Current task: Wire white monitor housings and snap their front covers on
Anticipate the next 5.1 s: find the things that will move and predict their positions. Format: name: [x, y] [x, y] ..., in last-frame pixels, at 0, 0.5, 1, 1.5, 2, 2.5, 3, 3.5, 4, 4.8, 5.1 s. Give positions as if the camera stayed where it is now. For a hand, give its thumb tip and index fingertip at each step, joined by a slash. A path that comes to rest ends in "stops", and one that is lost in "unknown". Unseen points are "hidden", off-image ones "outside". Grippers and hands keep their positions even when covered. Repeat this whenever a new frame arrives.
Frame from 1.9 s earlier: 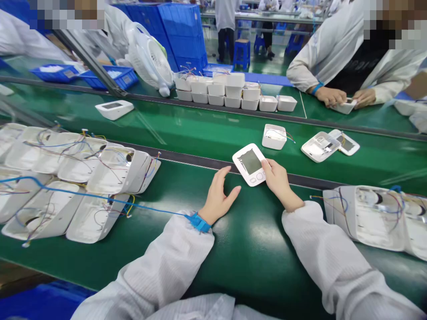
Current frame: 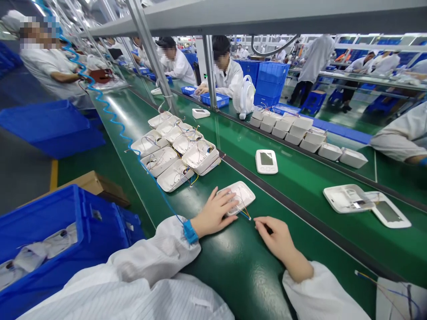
white housing with wires: [238, 197] [228, 183] [268, 217] [221, 174] [218, 172] stops
white housing with wires: [347, 198] [347, 198] [347, 198] [347, 198] [309, 181] [277, 191] [284, 228] [282, 222] stops
white front cover with screen: [388, 210] [388, 210] [388, 210] [388, 210] [388, 210] [388, 210] [327, 177] [273, 186] [271, 183] [273, 194] [273, 195]
left hand: [236, 218]/[240, 203] [223, 199]/[223, 179] [247, 222]/[253, 211] [226, 188]/[219, 192] [249, 214]/[253, 208] [268, 190]/[271, 182] [280, 216]/[283, 216] [276, 202]/[283, 200] [262, 184]/[282, 192] [277, 211]/[284, 203] [277, 212]/[286, 202]
right hand: [258, 223]/[252, 223] [289, 202]/[287, 203] [289, 203]/[286, 203] [297, 201]/[296, 197] [300, 195]/[304, 197] [311, 190]/[308, 191] [316, 189]/[322, 181] [289, 210]/[287, 208] [300, 251]/[300, 243] [288, 208]/[286, 203] [291, 208]/[293, 207]

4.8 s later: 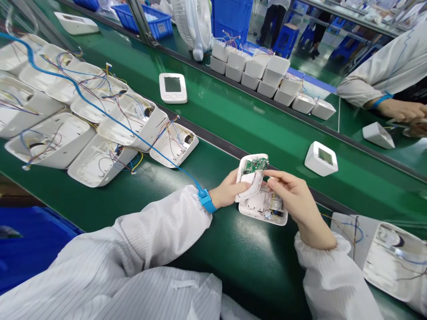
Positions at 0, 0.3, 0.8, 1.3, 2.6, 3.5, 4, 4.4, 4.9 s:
white front cover with screen: [251, 177] [249, 176] [247, 177] [252, 183] [256, 186] [264, 178] [259, 172] [263, 171] [266, 173]
left hand: [254, 186]/[261, 172] [254, 187]/[263, 171] [252, 187]/[264, 174] [257, 192]/[265, 172] [254, 187]/[265, 182] [260, 213]/[262, 161] [254, 202]/[264, 166] [254, 200]/[262, 171] [253, 200]/[263, 174]
right hand: [266, 180]/[263, 173] [270, 180]/[272, 177] [267, 176]/[270, 176] [261, 181]/[263, 187] [263, 184]/[274, 167] [274, 174]/[282, 156] [260, 192]/[260, 193] [258, 184]/[259, 187] [258, 183]/[255, 184]

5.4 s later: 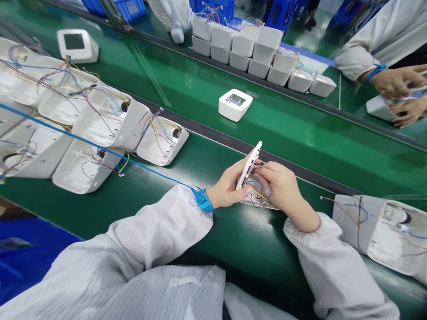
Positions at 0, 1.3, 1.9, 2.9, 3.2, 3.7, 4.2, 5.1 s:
white housing with wires: [259, 194] [259, 194] [259, 194] [259, 194] [259, 194] [261, 201] [259, 200] [256, 184]
white front cover with screen: [250, 165] [253, 166] [253, 166] [258, 175] [259, 175] [263, 194] [260, 193] [259, 177]
left hand: [252, 194]/[261, 165] [255, 195]/[263, 156] [255, 195]/[261, 155] [261, 207]/[265, 158] [262, 206]/[265, 159] [254, 212]/[276, 184] [255, 218]/[272, 178] [261, 192]/[261, 160]
right hand: [255, 174]/[253, 177] [265, 177]/[266, 177] [263, 184]/[263, 180] [262, 183]/[258, 182] [266, 181]/[264, 181] [276, 165]/[272, 165] [258, 167]/[256, 165] [268, 159]/[263, 157]

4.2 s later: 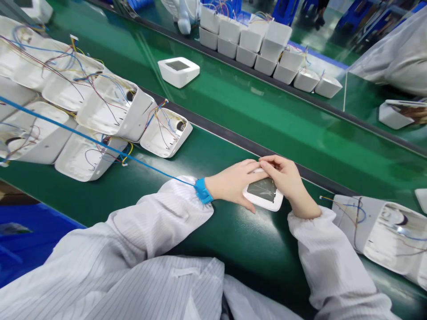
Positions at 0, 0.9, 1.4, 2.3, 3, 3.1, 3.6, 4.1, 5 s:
white housing with wires: [262, 196] [262, 180] [259, 179] [261, 179] [273, 180] [265, 172] [269, 171] [270, 155] [276, 170]
white front cover with screen: [262, 189] [261, 173] [259, 174] [261, 175] [278, 177] [270, 169] [273, 169] [271, 154] [282, 157]
left hand: [256, 214]/[274, 176] [264, 188]/[265, 157] [256, 164]/[261, 160] [255, 164]/[259, 160] [253, 166]/[255, 159] [248, 158]/[249, 154] [250, 160]/[251, 154] unknown
right hand: [261, 164]/[259, 162] [272, 156]/[266, 155] [273, 163]/[267, 154] [267, 161]/[265, 155] [272, 160]/[275, 143] [265, 160]/[268, 145] [266, 161]/[266, 149] [260, 169]/[258, 160] [260, 179]/[260, 158]

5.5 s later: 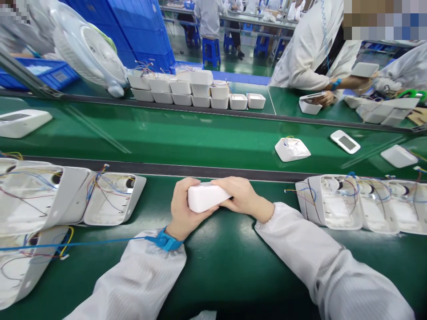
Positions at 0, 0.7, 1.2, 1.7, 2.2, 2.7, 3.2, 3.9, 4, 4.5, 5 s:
white housing with wires: [207, 197] [188, 129] stops
white front cover with screen: [207, 186] [188, 126] stops
white housing with wires: [292, 149] [292, 149] [275, 147] [249, 140] [229, 195] [229, 200] [226, 201] [232, 200] [233, 200] [240, 201] [238, 202]
white front cover with screen: [345, 141] [345, 141] [345, 141] [345, 141] [345, 141] [345, 141] [345, 141] [345, 141] [345, 141] [345, 141] [290, 133]
left hand: [216, 203]/[198, 182] [218, 195]/[218, 183] [219, 197]/[220, 190] [213, 192]/[215, 183] [216, 194]/[218, 182] [216, 196]/[218, 198] [214, 194]/[219, 193] [221, 202]/[224, 192] [228, 217]/[227, 188] [229, 217]/[230, 186] [229, 215]/[231, 187]
right hand: [214, 204]/[208, 185] [241, 161]/[243, 148] [253, 154]/[269, 142] [252, 154]/[250, 156] [239, 166]/[238, 170] [234, 169]/[232, 171] [234, 169]/[233, 172] [233, 169]/[232, 171] [233, 169]/[232, 171] [239, 161]/[236, 162] [270, 150]/[274, 148]

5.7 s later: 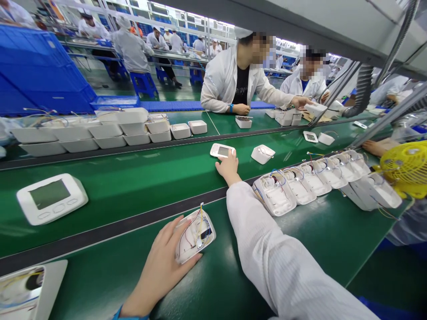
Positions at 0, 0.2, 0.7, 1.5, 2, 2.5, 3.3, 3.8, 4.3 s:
white housing with wires: [195, 236] [196, 235] [195, 236] [189, 247] stops
white front cover with screen: [223, 151] [219, 150] [214, 149] [137, 237] [109, 257] [111, 258] [131, 254] [129, 256] [133, 254]
left hand: [196, 251]/[190, 221] [196, 252]/[190, 221] [194, 252]/[187, 221] [118, 243]/[140, 218] [149, 249]/[162, 225] [148, 252]/[162, 225] [160, 254]/[164, 232] stops
right hand: [217, 163]/[219, 158] [214, 162]/[214, 159] [215, 161]/[212, 154] [180, 233]/[183, 226] [165, 236]/[166, 241] [173, 221]/[175, 225] [169, 236]/[177, 233] [164, 237]/[170, 237] [166, 235]/[172, 236]

